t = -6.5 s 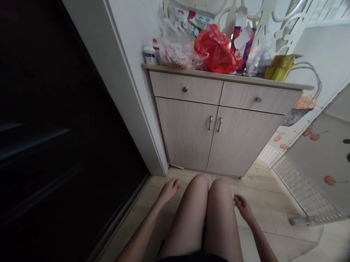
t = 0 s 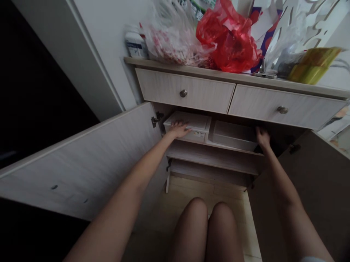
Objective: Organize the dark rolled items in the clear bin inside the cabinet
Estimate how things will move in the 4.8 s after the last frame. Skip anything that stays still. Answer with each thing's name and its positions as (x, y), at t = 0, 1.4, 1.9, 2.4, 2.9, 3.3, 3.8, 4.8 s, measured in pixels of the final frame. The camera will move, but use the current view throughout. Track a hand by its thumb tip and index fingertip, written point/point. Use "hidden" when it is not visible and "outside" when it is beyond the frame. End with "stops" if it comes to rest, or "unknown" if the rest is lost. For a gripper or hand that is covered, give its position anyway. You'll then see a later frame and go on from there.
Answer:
light wood cabinet door: (96, 167) (145, 172) (181, 156) (184, 151) (184, 150) (185, 149) (184, 150) (180, 156)
light wood cabinet door: (312, 196) (314, 227) (273, 189) (263, 171) (260, 166) (259, 163) (259, 163) (273, 174)
navy rolled umbrella: (265, 148) (277, 160) stops
left hand: (192, 129)/(188, 123) (110, 196)/(113, 185) (209, 155)/(209, 153) (217, 142)/(217, 141) (218, 138)/(218, 138) (218, 136)/(218, 138) (218, 137)/(218, 138) (196, 128)/(205, 147)
right hand: (251, 131)/(250, 132) outside/(339, 230) (239, 160)/(237, 158) (230, 143)/(229, 142) (228, 137)/(228, 137) (228, 136)/(228, 135) (227, 135)/(228, 135) (255, 136)/(248, 152)

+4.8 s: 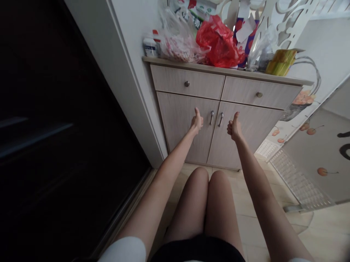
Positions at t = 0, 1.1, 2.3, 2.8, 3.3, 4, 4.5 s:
light wood cabinet door: (185, 129) (186, 130) (147, 148) (140, 142) (131, 134) stops
light wood cabinet door: (249, 137) hidden (267, 160) (292, 166) (292, 160) stops
left hand: (196, 108)/(202, 123) (212, 120)/(213, 122) (124, 153)/(123, 153) unknown

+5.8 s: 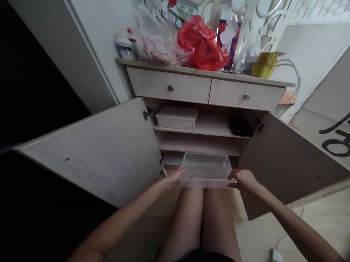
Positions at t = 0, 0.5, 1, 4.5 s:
navy rolled umbrella: (241, 130) (240, 129) (240, 130) (206, 169)
right hand: (228, 179)/(229, 177) (232, 131)/(235, 132) (233, 134)/(236, 132) (222, 173)/(217, 168)

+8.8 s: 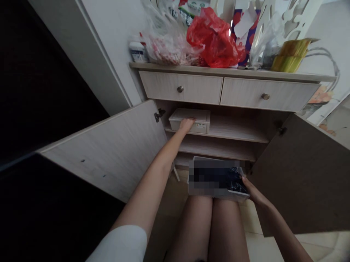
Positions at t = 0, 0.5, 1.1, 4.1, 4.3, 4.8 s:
white plastic box case: (190, 121) (189, 125) (188, 130) (218, 128) (217, 127) (218, 121)

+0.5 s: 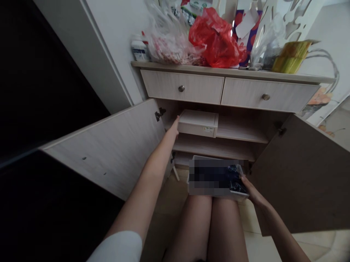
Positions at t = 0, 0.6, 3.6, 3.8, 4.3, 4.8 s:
white plastic box case: (189, 124) (188, 129) (218, 127) (217, 127) (218, 120) (217, 118)

